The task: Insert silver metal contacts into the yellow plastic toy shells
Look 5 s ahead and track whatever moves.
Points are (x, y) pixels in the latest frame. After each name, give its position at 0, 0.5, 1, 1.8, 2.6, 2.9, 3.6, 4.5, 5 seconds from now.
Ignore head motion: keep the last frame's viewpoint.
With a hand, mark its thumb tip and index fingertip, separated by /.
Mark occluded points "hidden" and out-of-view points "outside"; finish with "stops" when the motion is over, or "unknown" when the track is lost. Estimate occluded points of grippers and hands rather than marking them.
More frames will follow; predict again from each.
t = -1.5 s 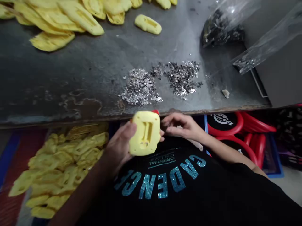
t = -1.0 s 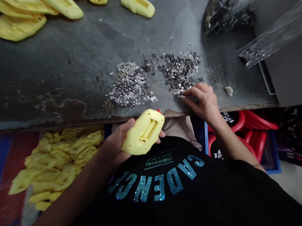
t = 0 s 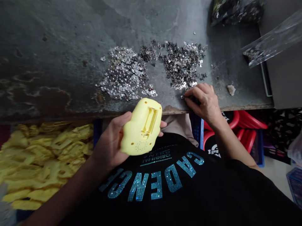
yellow plastic toy shell: (142, 127) (141, 128) (143, 129) (149, 139) (149, 142) (146, 143) (145, 144) (152, 142) (149, 144)
silver metal spring contact: (183, 97) (188, 93) (189, 95) (158, 117) (159, 122) (158, 122) (155, 126) (162, 124) hidden
left hand: (131, 111)/(156, 112) (129, 112)/(156, 114) (131, 112)/(157, 115) (141, 118)/(165, 113) (141, 122)/(164, 114) (136, 123)/(164, 115) (134, 133)/(151, 114) (142, 132)/(155, 115) (140, 132)/(157, 117)
right hand: (187, 96)/(185, 97) (194, 97)/(188, 91) (191, 96)/(190, 96) (166, 125)/(156, 125) (169, 127)/(159, 126) (166, 126)/(157, 126) (162, 125)/(159, 128) (171, 122)/(170, 127) (169, 123)/(169, 127)

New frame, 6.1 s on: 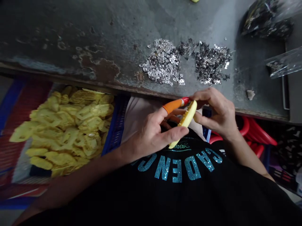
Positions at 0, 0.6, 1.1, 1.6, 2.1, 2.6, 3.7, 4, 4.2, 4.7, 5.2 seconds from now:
yellow plastic toy shell: (184, 123) (186, 115) (153, 123) (149, 106) (146, 91) (161, 96) (170, 108) (171, 107) stops
left hand: (185, 132)/(186, 102) (186, 139)/(195, 105) (146, 135)/(160, 90) unknown
right hand: (190, 113)/(189, 102) (191, 110)/(196, 95) (165, 117)/(169, 108) (167, 105)/(166, 102) (198, 89)/(197, 88) (193, 88)/(194, 92) (183, 104)/(188, 105) (183, 104)/(187, 103) (183, 101)/(188, 103) (182, 101)/(186, 102) (186, 101)/(182, 97)

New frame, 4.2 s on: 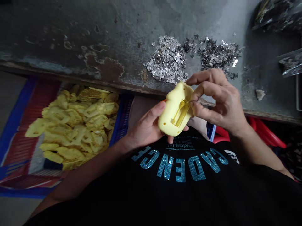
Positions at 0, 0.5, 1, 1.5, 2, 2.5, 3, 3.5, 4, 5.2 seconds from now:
yellow plastic toy shell: (176, 109) (178, 110) (177, 110) (179, 111) (181, 105) (157, 86) (157, 85) (166, 91) (172, 105) (174, 109)
silver metal spring contact: hidden hidden hidden hidden hidden (158, 102) (159, 100) (164, 105) (172, 117) hidden
small silver metal contact: (190, 102) (187, 101) (184, 101) hidden hidden hidden hidden hidden hidden hidden
small silver metal contact: hidden hidden hidden hidden hidden hidden hidden (193, 73) (181, 95) (184, 99)
left hand: (165, 100)/(185, 103) (170, 101)/(185, 103) (167, 101)/(185, 105) (176, 114)/(181, 100) (177, 114)/(179, 106) (146, 85)/(160, 76) (145, 81)/(164, 79) (153, 84)/(176, 88) (162, 94)/(182, 97) (162, 102)/(182, 102)
right hand: (189, 102)/(194, 104) (188, 102)/(191, 103) (192, 102)/(188, 98) (182, 109)/(179, 88) (186, 104)/(188, 79) (196, 54)/(193, 59) (200, 71)/(196, 74) (193, 74)/(192, 76) (185, 100)/(182, 97) (193, 107)/(183, 102)

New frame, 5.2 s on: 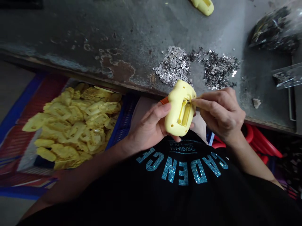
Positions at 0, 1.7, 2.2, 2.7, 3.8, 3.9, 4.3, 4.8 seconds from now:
yellow plastic toy shell: (180, 109) (154, 92) hidden hidden hidden hidden hidden hidden
yellow plastic toy shell: (203, 6) (203, 6) outside (196, 9) (176, 104) (177, 106) (180, 112) (180, 114)
silver metal spring contact: hidden hidden hidden hidden (212, 95) (210, 95) (195, 93) (194, 95)
left hand: (171, 101)/(187, 104) (149, 111)/(146, 98) unknown
right hand: (197, 108)/(189, 103) (162, 92)/(151, 53) outside (208, 19)/(202, 20) (213, 98)/(212, 97) (213, 98)/(211, 98) (199, 99)/(195, 97) (198, 103)/(193, 98)

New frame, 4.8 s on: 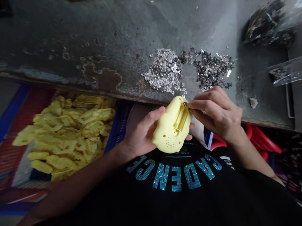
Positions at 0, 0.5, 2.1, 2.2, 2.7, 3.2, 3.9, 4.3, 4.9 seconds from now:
yellow plastic toy shell: (172, 125) (173, 127) (126, 100) (127, 98) (145, 114) (151, 113) (164, 123) (167, 124) (169, 124)
silver metal spring contact: (185, 104) (187, 108) (157, 123) (156, 119) hidden hidden hidden hidden hidden
left hand: (168, 107)/(190, 111) (170, 108)/(190, 111) (145, 127)/(141, 90) (133, 119)/(137, 84) (138, 110)/(159, 100) (142, 109)/(160, 101) (152, 113)/(177, 111) (160, 114)/(179, 112) (164, 116)/(176, 113)
right hand: (190, 111)/(184, 108) (194, 112)/(186, 107) (185, 100)/(185, 101) (187, 96)/(188, 97) (190, 94)/(188, 95) (188, 94)/(187, 98) (181, 112)/(182, 114) (179, 113)/(183, 115) (179, 114)/(181, 116)

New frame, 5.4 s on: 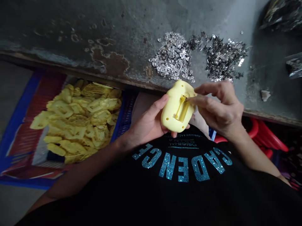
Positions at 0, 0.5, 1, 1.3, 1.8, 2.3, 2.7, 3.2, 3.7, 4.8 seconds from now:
yellow plastic toy shell: (178, 107) (181, 108) (183, 110) (183, 109) (163, 96) (156, 88) (166, 90) (171, 92) (174, 97) (178, 104)
silver metal spring contact: hidden hidden hidden hidden hidden (156, 102) (164, 103) (168, 104) (171, 109) (175, 117)
left hand: (170, 92)/(191, 94) (166, 96)/(191, 100) (181, 115)/(183, 100) (180, 118)/(182, 107) (157, 95)/(164, 79) (140, 78)/(163, 83) (152, 77)/(175, 89) (158, 76)/(182, 88) (166, 87)/(186, 93) (167, 91)/(187, 96)
right hand: (198, 106)/(187, 101) (200, 106)/(194, 100) (184, 111)/(184, 88) (189, 107)/(192, 83) (197, 66)/(193, 59) (204, 73)/(204, 77) (208, 85)/(207, 88) (205, 85)/(203, 87) (207, 88)/(205, 90) (210, 94)/(208, 94)

